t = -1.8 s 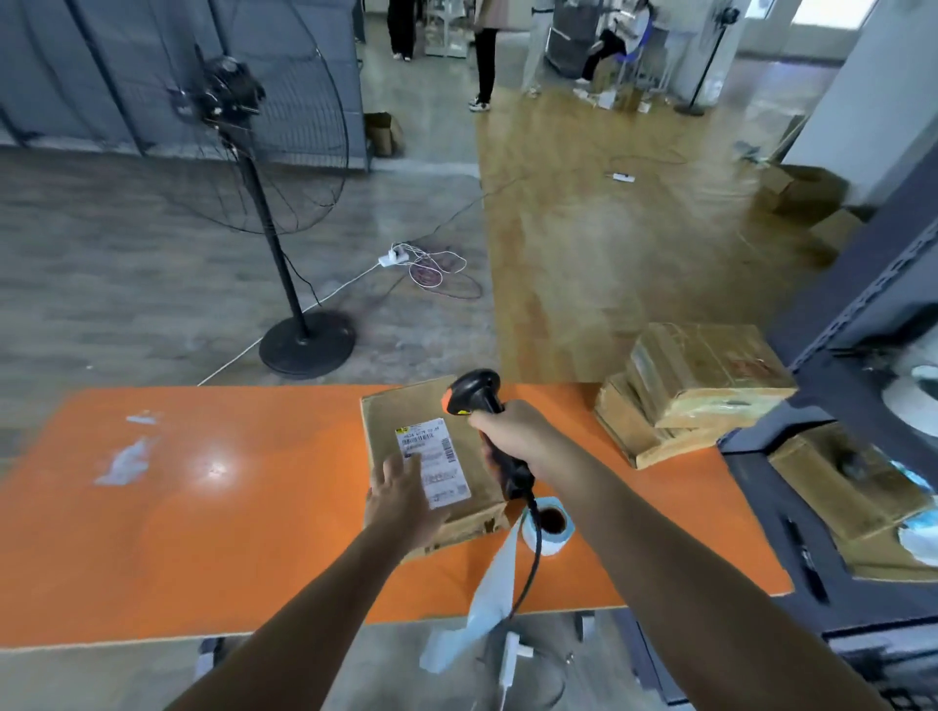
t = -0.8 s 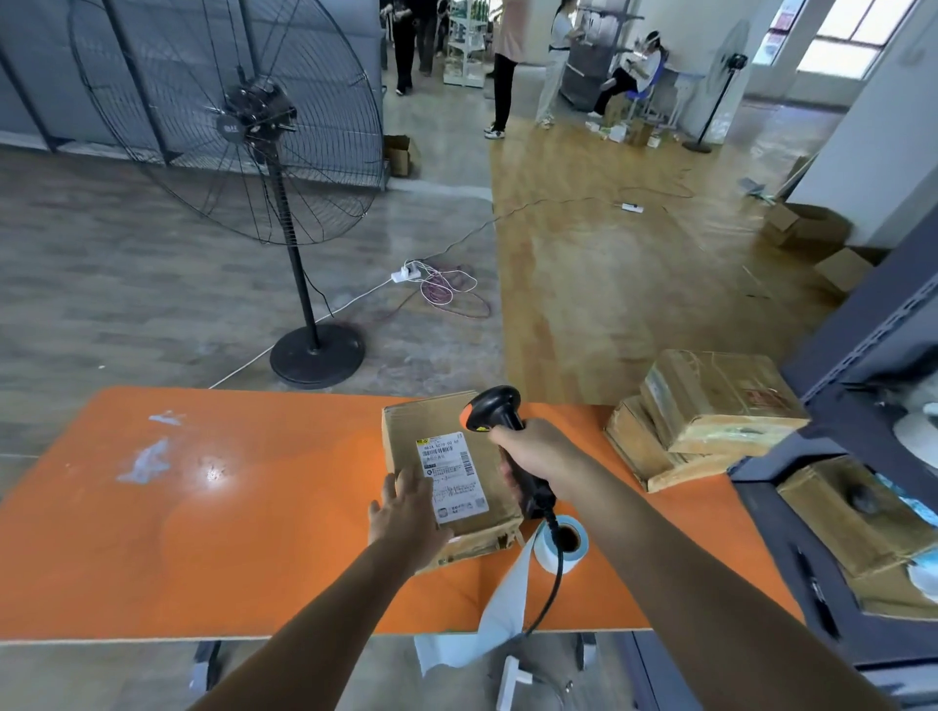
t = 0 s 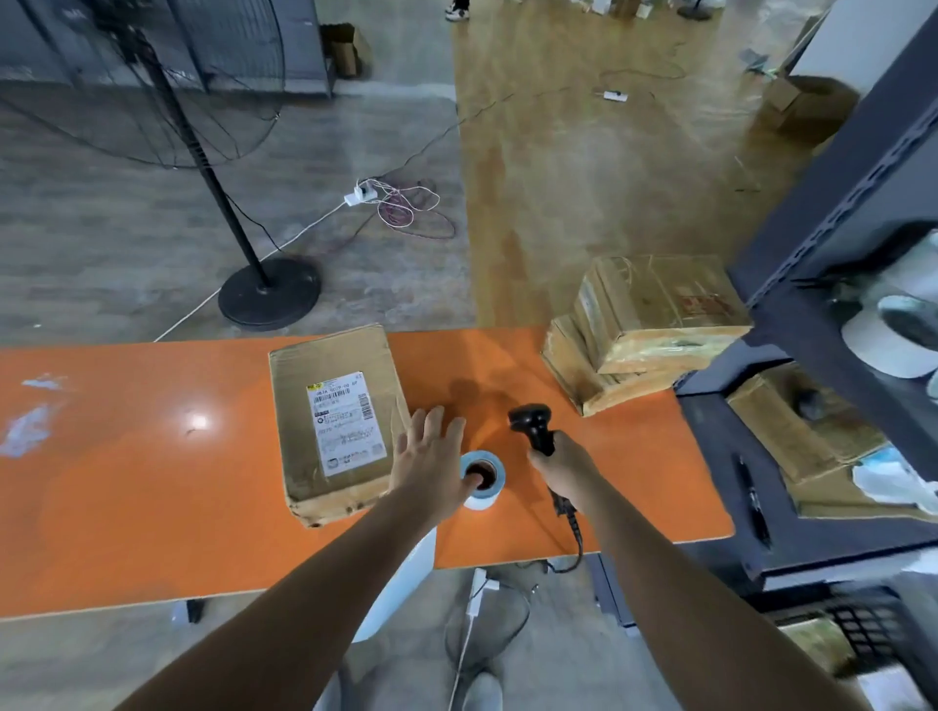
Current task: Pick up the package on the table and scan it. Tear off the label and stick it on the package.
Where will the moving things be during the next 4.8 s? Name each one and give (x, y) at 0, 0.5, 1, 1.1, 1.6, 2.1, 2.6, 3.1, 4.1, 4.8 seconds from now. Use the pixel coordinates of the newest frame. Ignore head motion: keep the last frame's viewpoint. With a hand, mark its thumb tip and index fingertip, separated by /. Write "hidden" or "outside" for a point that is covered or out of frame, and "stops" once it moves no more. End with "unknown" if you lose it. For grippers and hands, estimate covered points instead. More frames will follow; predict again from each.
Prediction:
black handheld barcode scanner: (544, 449) (536, 448) (534, 506) stops
label roll with trailing blue backing strip: (481, 479) (481, 479) (469, 480) (469, 465) (457, 421) (448, 400) (458, 401) (454, 395) (446, 402) (453, 420)
left hand: (481, 468)/(459, 410) (474, 479)/(456, 421) (437, 477)/(429, 428) (414, 471)/(420, 431) (430, 441)/(425, 411) (426, 432)/(423, 403) (430, 422)/(433, 398) (432, 409)/(428, 385) (427, 419)/(419, 382) (422, 431)/(430, 406)
right hand: (531, 451)/(537, 454) (533, 453)/(539, 436) (495, 468)/(495, 466) (494, 458)/(493, 444) (492, 417)/(477, 399) (489, 398)/(482, 388) (491, 380)/(478, 396) (475, 365)/(467, 404) (473, 390)/(469, 389) (479, 392)/(478, 392)

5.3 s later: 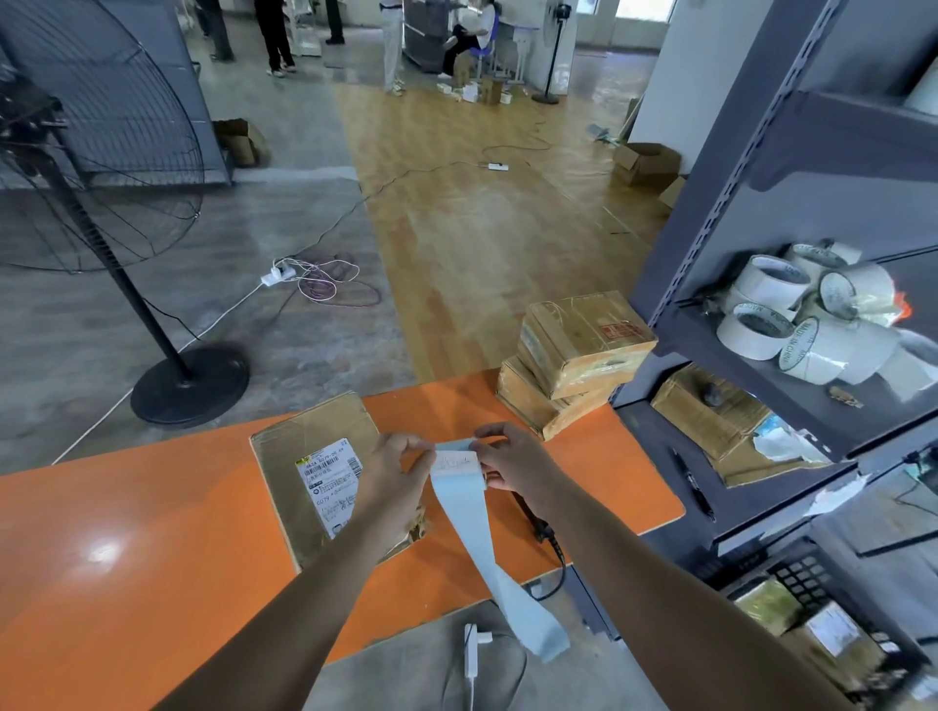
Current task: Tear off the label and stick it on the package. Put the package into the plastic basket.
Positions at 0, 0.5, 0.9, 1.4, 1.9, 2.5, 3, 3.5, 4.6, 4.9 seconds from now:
flat cardboard package with yellow-marked shipping label: (327, 478) (327, 478) (327, 478) (327, 478) (327, 478) (327, 478) (327, 478) (328, 484) (342, 470) (384, 434)
label roll with trailing blue backing strip: (459, 462) (492, 480) (468, 505) (462, 508) (468, 500) stops
small white sticker label: (456, 463) (458, 462) (442, 473) (408, 487) (364, 498) (347, 520) (342, 523) (349, 520) (354, 507) (389, 476)
left hand: (428, 448)/(432, 448) (428, 460)/(436, 453) (412, 473)/(424, 464) (379, 488)/(391, 480) (334, 503)/(340, 494) (311, 517)/(320, 516) (318, 524)/(297, 515) (331, 506)/(275, 507) (321, 524)/(291, 493) (356, 484)/(328, 456)
right hand: (471, 447)/(473, 439) (501, 464)/(498, 456) (459, 492)/(467, 482) (447, 463)/(447, 475) (378, 479)/(382, 487) (367, 497)/(386, 509) (358, 505)/(377, 512) (336, 500)/(374, 477) (380, 502)/(398, 446) (417, 464)/(443, 422)

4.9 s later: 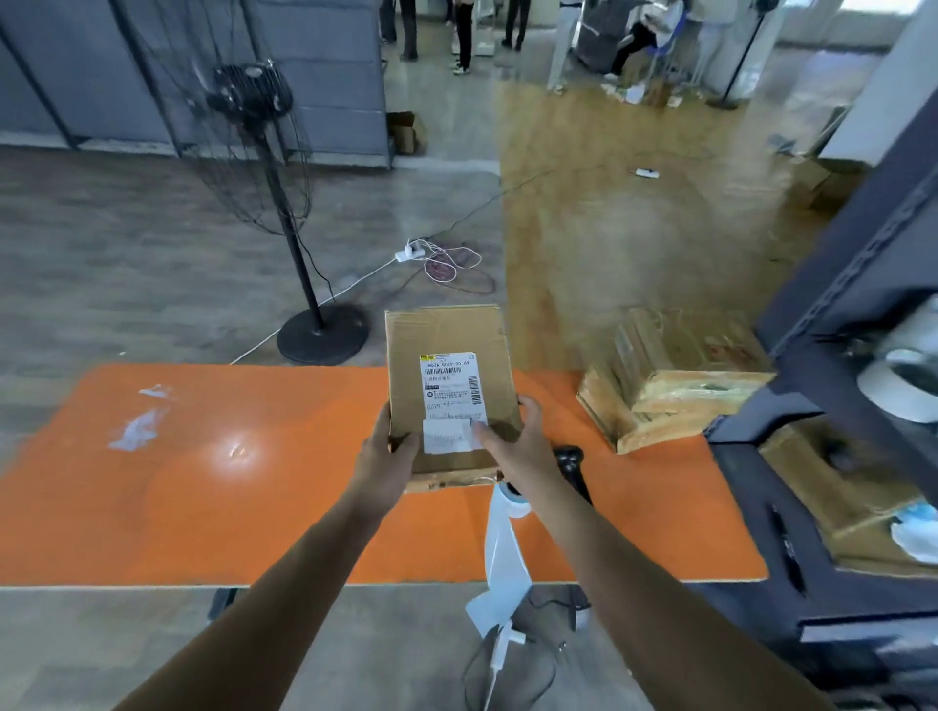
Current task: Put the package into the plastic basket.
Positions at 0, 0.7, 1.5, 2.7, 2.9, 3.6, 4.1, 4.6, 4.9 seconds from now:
flat cardboard package with yellow-marked shipping label: (451, 396) (701, 657) hidden hidden hidden outside outside outside outside
small white sticker label: (448, 435) outside hidden hidden hidden outside outside outside outside
left hand: (418, 433)/(402, 405) (596, 665)/(620, 598) unknown
right hand: (474, 430)/(509, 400) outside unknown

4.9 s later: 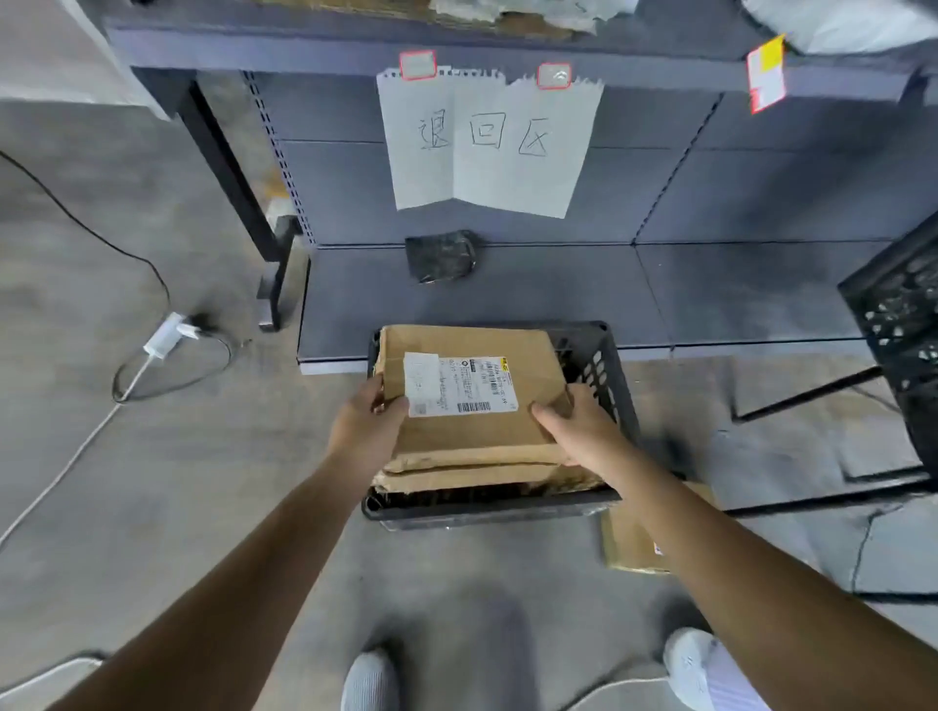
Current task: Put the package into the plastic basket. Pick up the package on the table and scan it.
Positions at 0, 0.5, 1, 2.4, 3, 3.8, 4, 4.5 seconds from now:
flat cardboard package with yellow-marked shipping label: (469, 402) (462, 443) (458, 453) (460, 458) (460, 458) hidden hidden hidden
small white sticker label: (422, 377) (421, 436) (421, 447) (416, 456) (416, 456) hidden hidden hidden
left hand: (400, 399)/(408, 376) (405, 461)/(408, 447) (426, 486)/(402, 421) unknown
right hand: (530, 403)/(548, 395) (501, 450)/(527, 435) (494, 478)/(522, 412) unknown

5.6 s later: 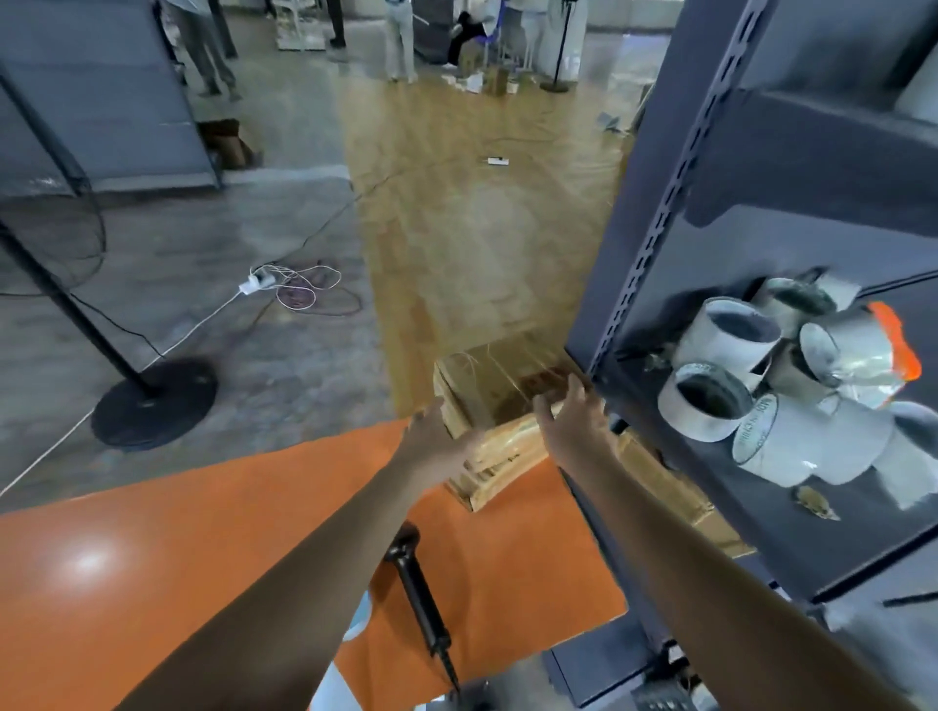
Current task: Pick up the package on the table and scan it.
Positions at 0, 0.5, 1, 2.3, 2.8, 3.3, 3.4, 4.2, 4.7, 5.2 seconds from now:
black handheld barcode scanner: (416, 586) (416, 586) (416, 586) (416, 586) (416, 586) (416, 586) (416, 586) (416, 586) (408, 574) (397, 581)
taped brown cardboard box: (506, 400) (485, 394) (338, 408) (185, 543) (186, 560) (195, 592) (201, 592) (206, 584) (199, 592) (199, 592)
left hand: (481, 427)/(442, 391) (451, 400)/(440, 388) (280, 453)/(242, 396) (53, 507)/(61, 547) (101, 636)/(80, 617) (111, 678)/(73, 593) (120, 686)/(106, 566) (223, 660)/(197, 584) (350, 622)/(327, 549) (317, 635)/(291, 565)
right hand: (538, 397)/(575, 376) (524, 381)/(566, 372) (357, 414)/(424, 387) (222, 474)/(259, 470) (234, 564)/(254, 532) (246, 586)/(271, 549) (239, 596)/(269, 560) (267, 588)/(293, 535) (403, 576)/(420, 543) (378, 593)/(397, 580)

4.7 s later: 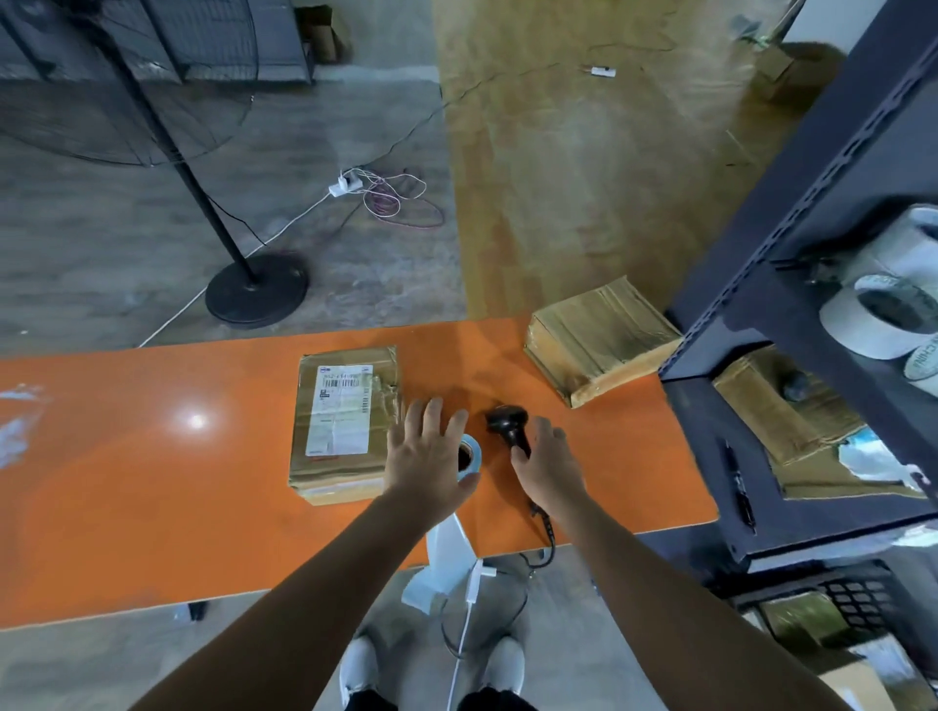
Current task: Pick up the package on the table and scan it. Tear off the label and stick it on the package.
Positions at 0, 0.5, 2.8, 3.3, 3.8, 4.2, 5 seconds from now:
label roll with trailing blue backing strip: (466, 459) (466, 459) (466, 459) (466, 459) (466, 459) (449, 453) (426, 384)
left hand: (480, 466)/(462, 404) (452, 470)/(430, 412) (399, 479)/(406, 441) (451, 466)/(451, 432) (450, 465)/(454, 428) (405, 468)/(408, 438) (384, 385)/(375, 362)
right hand: (517, 444)/(532, 421) (500, 450)/(515, 445) unknown

